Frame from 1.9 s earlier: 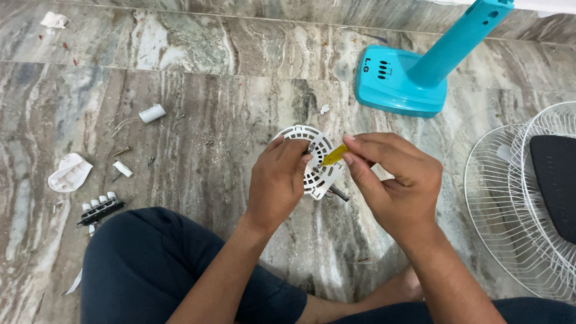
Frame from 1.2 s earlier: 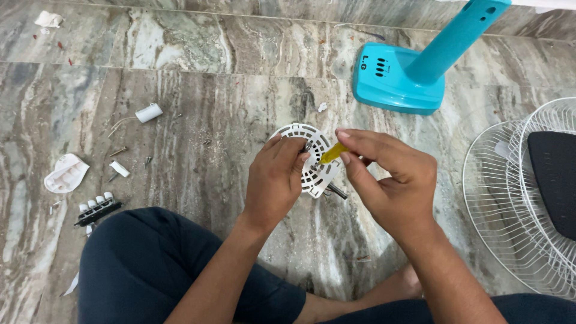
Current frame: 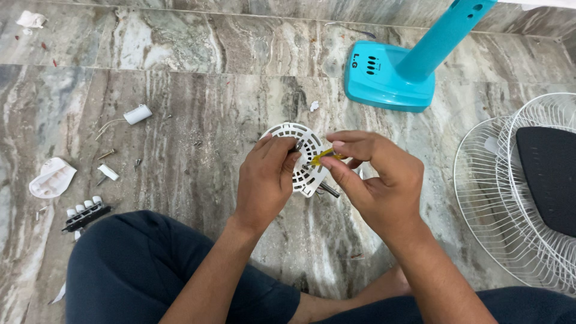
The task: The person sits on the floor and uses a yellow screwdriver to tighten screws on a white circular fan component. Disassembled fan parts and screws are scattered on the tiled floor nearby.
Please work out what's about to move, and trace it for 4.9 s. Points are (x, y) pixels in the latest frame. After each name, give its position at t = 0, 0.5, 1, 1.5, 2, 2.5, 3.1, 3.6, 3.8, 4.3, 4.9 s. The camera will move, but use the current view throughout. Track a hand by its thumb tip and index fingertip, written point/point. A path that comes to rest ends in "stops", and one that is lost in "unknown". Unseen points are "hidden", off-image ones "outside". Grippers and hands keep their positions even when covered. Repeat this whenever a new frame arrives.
right hand: (325, 160)/(339, 147) (336, 151)/(334, 134) (334, 153)/(335, 136) (331, 158)/(337, 142) (332, 158)/(336, 140) (336, 151)/(332, 130) (334, 154)/(332, 132) (338, 151)/(336, 132) (332, 157)/(333, 136) (335, 151)/(331, 132) (336, 152)/(328, 132)

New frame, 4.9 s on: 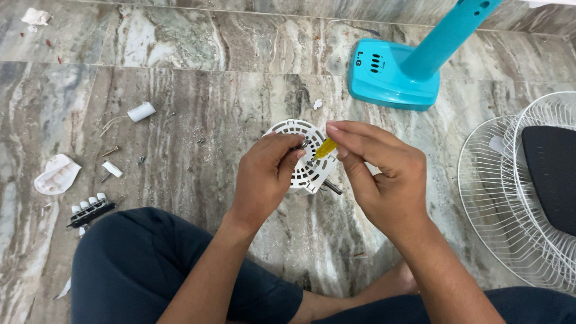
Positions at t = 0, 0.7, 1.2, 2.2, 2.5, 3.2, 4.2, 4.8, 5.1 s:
right hand: (338, 150)/(330, 129) (338, 146)/(337, 129) (334, 149)/(336, 138) (348, 139)/(340, 123) (339, 147)/(339, 131) (344, 143)/(339, 127) (338, 148)/(337, 136) (338, 153)/(337, 132) (329, 155)/(335, 137)

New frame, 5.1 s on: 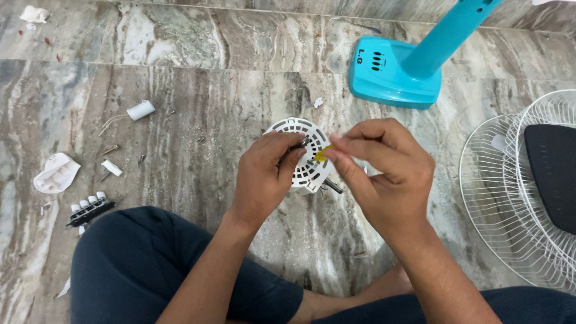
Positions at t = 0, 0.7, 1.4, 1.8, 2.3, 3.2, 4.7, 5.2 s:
right hand: (331, 154)/(337, 136) (333, 154)/(337, 136) (336, 155)/(339, 141) (336, 158)/(342, 142) (335, 158)/(339, 141) (343, 149)/(341, 132) (339, 154)/(328, 136) (342, 147)/(341, 126)

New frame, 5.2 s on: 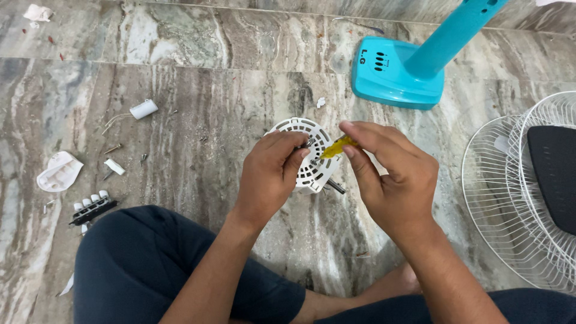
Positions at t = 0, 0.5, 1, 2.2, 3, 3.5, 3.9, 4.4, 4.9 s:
right hand: (345, 147)/(345, 125) (335, 155)/(335, 135) (345, 149)/(338, 128) (341, 150)/(344, 130) (341, 149)/(338, 132) (337, 157)/(339, 139) (350, 152)/(344, 135) (347, 151)/(345, 133) (345, 154)/(341, 140)

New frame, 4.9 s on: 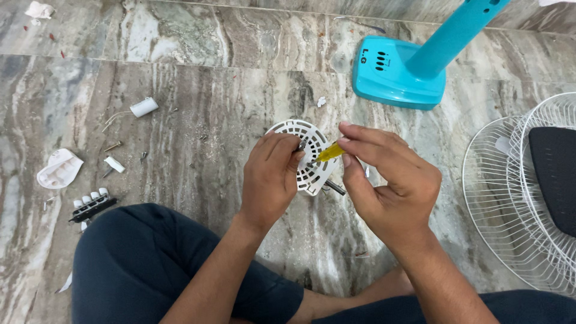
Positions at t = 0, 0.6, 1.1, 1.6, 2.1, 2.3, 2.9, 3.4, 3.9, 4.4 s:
right hand: (346, 154)/(343, 141) (345, 159)/(345, 146) (345, 156)/(345, 140) (347, 153)/(344, 133) (347, 149)/(344, 134) (340, 159)/(343, 141) (337, 159)/(342, 143) (336, 163)/(344, 149) (334, 165)/(341, 149) (338, 161)/(345, 147)

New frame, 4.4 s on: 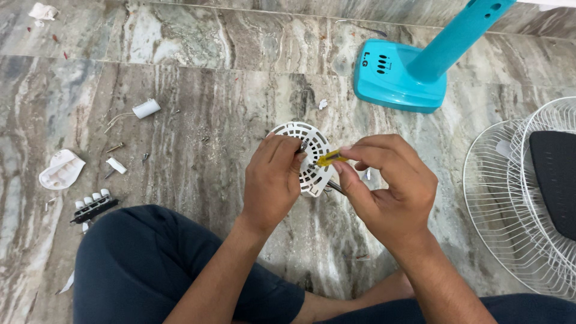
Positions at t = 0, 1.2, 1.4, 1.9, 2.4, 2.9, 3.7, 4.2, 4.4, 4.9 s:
yellow screwdriver: (331, 158) (331, 159) (336, 156) (356, 149) (357, 150) (356, 152) (353, 153) stops
right hand: (338, 163)/(346, 149) (336, 160)/(342, 144) (345, 159)/(349, 139) (382, 135)/(387, 121) (383, 131)/(387, 126) (384, 132)/(389, 135) (383, 134)/(383, 141) (383, 131)/(382, 138) stops

